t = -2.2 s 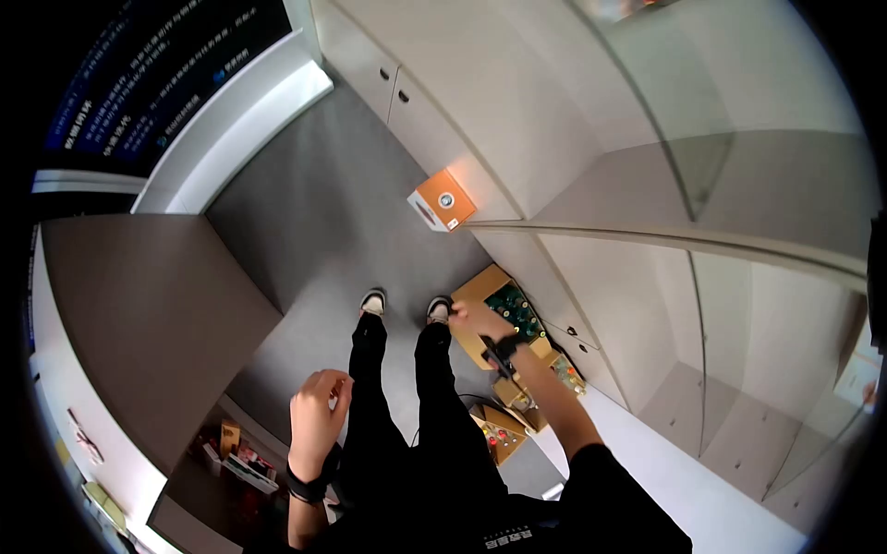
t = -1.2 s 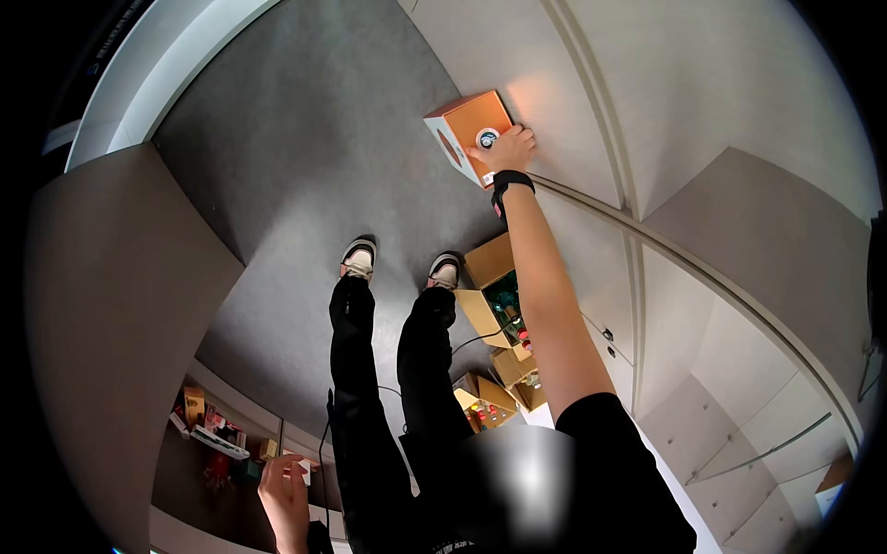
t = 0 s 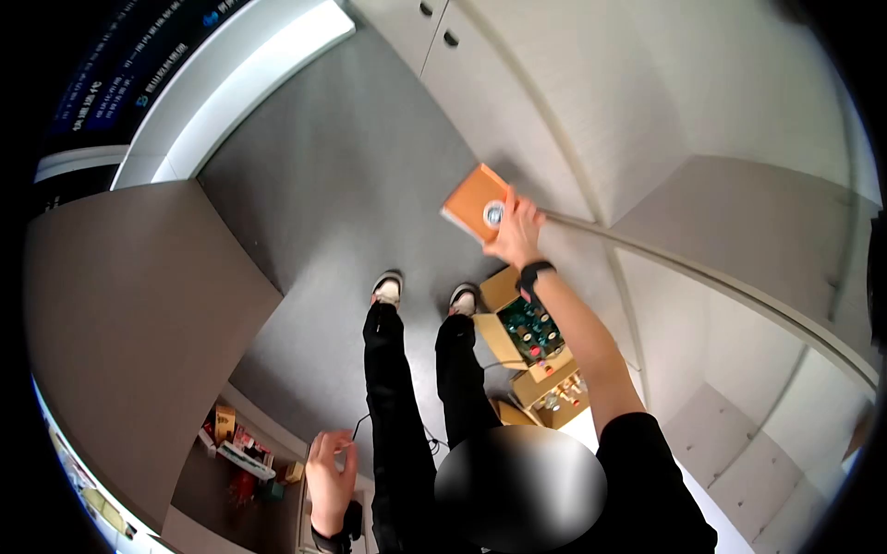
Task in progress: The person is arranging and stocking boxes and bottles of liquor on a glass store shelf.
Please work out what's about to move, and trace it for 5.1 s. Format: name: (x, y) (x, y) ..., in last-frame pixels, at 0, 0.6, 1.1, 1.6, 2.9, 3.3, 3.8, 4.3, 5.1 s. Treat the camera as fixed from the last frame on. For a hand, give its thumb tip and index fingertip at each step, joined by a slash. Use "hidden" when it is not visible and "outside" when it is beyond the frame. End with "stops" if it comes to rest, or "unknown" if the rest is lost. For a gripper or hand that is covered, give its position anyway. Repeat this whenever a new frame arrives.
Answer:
white and orange liquor box: (481, 206) hidden hidden (674, 520) hidden hidden hidden hidden hidden
left hand: (356, 444)/(349, 428) (596, 531)/(776, 411) outside/(634, 468) (568, 467)/(576, 389) unknown

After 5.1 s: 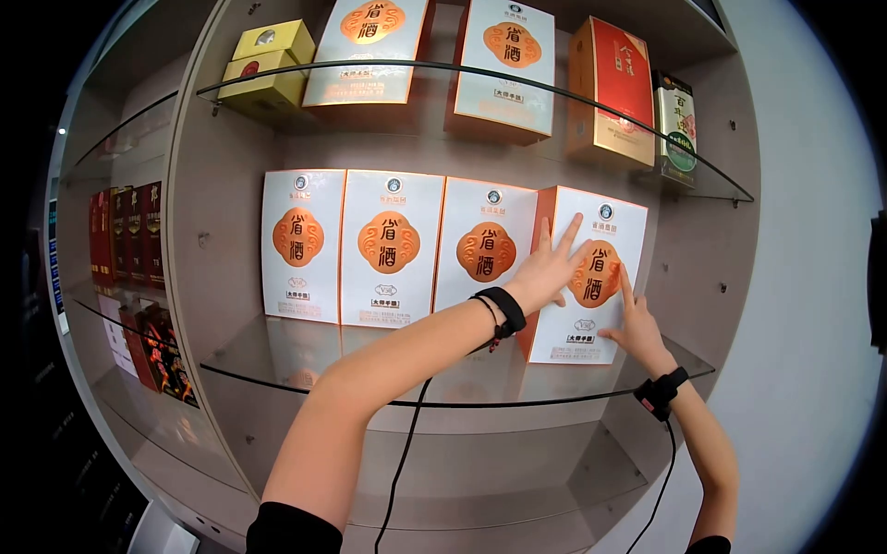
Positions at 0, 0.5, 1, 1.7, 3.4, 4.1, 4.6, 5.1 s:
white and orange liquor box: (585, 276) (582, 275) (577, 270) (569, 267) stops
left hand: (551, 298)/(595, 238) (542, 292)/(581, 236) (549, 295)/(570, 243) (536, 280)/(565, 256) unknown
right hand: (605, 334)/(624, 264) (600, 341)/(621, 273) (601, 324)/(606, 259) (592, 303)/(598, 248) unknown

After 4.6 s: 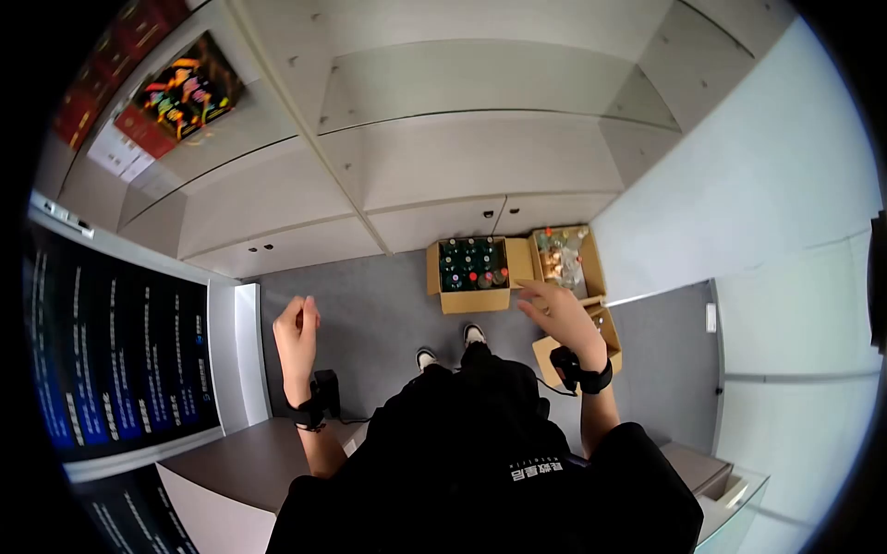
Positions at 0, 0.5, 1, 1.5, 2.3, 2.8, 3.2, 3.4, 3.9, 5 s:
teal glass liquor bottle: (450, 249) (450, 249) (450, 249) (449, 248) (459, 248) (458, 235) (499, 276) (499, 275) (447, 191) (386, 103)
left hand: (312, 295)/(312, 318) (420, 261)/(413, 277) (438, 276)/(432, 283) (400, 291)/(397, 294) (399, 322)/(396, 324) (414, 278)/(403, 257) (484, 301)/(476, 252) (483, 298)/(480, 247) (477, 220)/(459, 182) (417, 122)/(386, 89)
right hand: (522, 302)/(520, 279) (532, 292)/(531, 282) (480, 272)/(484, 275) (445, 242)/(451, 240) (453, 244)/(459, 241) (471, 218)/(487, 216) (511, 245)/(548, 245) (526, 244)/(554, 253) (503, 244)/(504, 182) (393, 146)/(400, 104)

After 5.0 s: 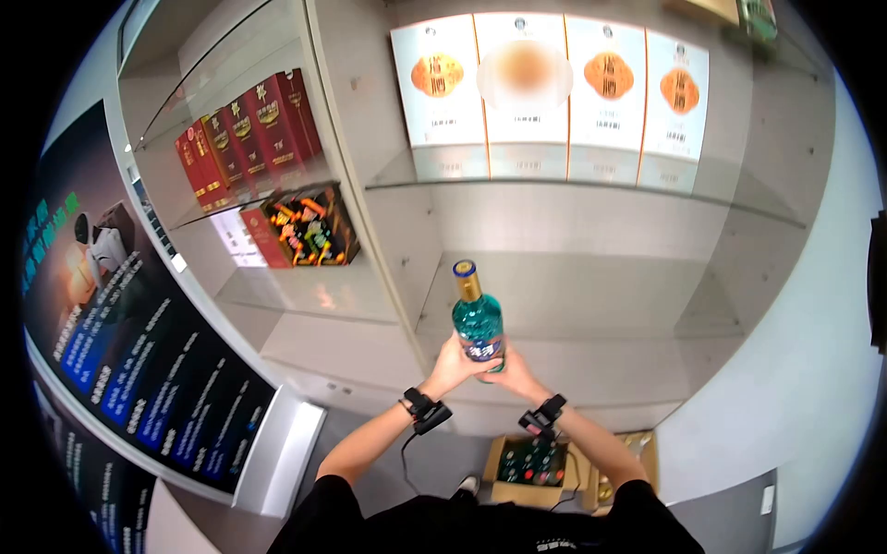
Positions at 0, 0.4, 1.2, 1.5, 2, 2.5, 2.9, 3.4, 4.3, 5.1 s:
teal glass liquor bottle: (478, 325) (467, 273) (469, 264) (465, 263) (461, 253) (451, 237) (445, 227) stops
left hand: (498, 359)/(478, 321) (478, 301)/(463, 269) (479, 294)/(465, 270) (472, 267)/(450, 241) (476, 289)/(481, 264) (450, 287)/(449, 262) (420, 347)/(425, 330) (397, 370)/(402, 361) (472, 423)/(476, 426) (444, 504)/(449, 506)
right hand: (476, 372)/(488, 333) (464, 314)/(473, 290) (468, 309)/(478, 287) (467, 309)/(482, 284) (468, 287)/(474, 275) (451, 267)/(467, 257) (446, 257)/(463, 243) (448, 260)/(465, 249) (598, 490)/(603, 485) (528, 489)/(535, 490)

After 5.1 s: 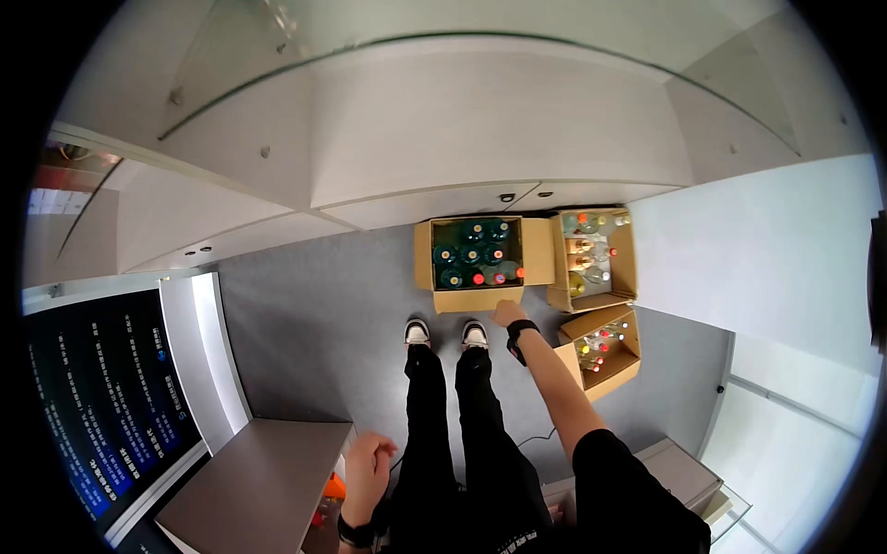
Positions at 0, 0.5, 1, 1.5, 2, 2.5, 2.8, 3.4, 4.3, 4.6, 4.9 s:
teal glass liquor bottle: (452, 278) (446, 277) (449, 280) outside hidden hidden hidden hidden hidden hidden hidden
left hand: (377, 444)/(386, 444) (369, 446)/(374, 443) (345, 453)/(354, 451) (407, 515)/(361, 447) outside/(553, 517) unknown
right hand: (485, 310)/(494, 307) (452, 278)/(454, 281) (465, 279)/(467, 282) (567, 529)/(622, 478) unknown

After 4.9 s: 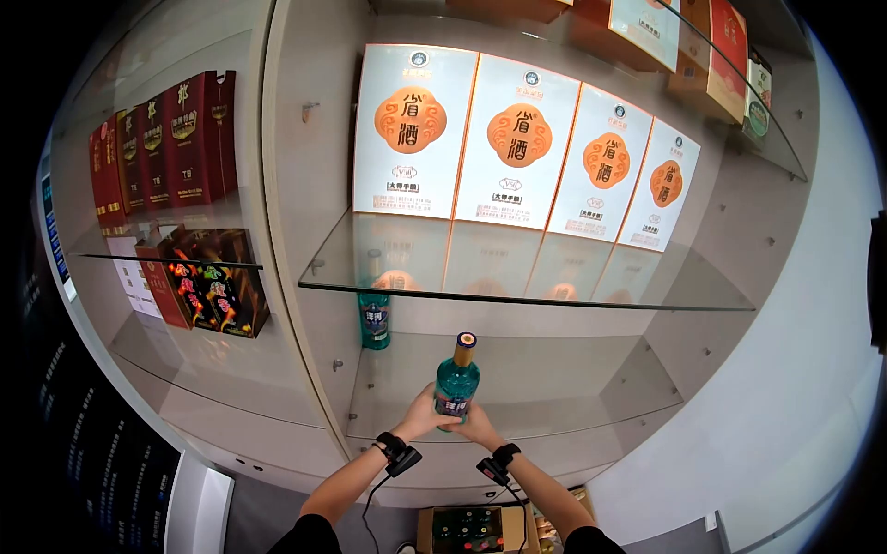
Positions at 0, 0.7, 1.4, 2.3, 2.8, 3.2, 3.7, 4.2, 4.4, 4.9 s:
teal glass liquor bottle: (456, 384) (456, 382) (426, 339) (408, 307) (407, 309) (408, 312) (408, 312) hidden hidden hidden
left hand: (460, 415)/(450, 381) (458, 412)/(446, 381) (408, 423)/(392, 401) (409, 428)/(393, 400) (407, 427)/(392, 400) (406, 424)/(392, 398) (431, 509)/(428, 500) outside outside outside
right hand: (441, 423)/(450, 394) (439, 421)/(458, 398) (415, 377)/(431, 357) (400, 347)/(412, 331) (397, 348)/(410, 326) (436, 417)/(443, 395) outside outside outside (450, 539)/(456, 532)

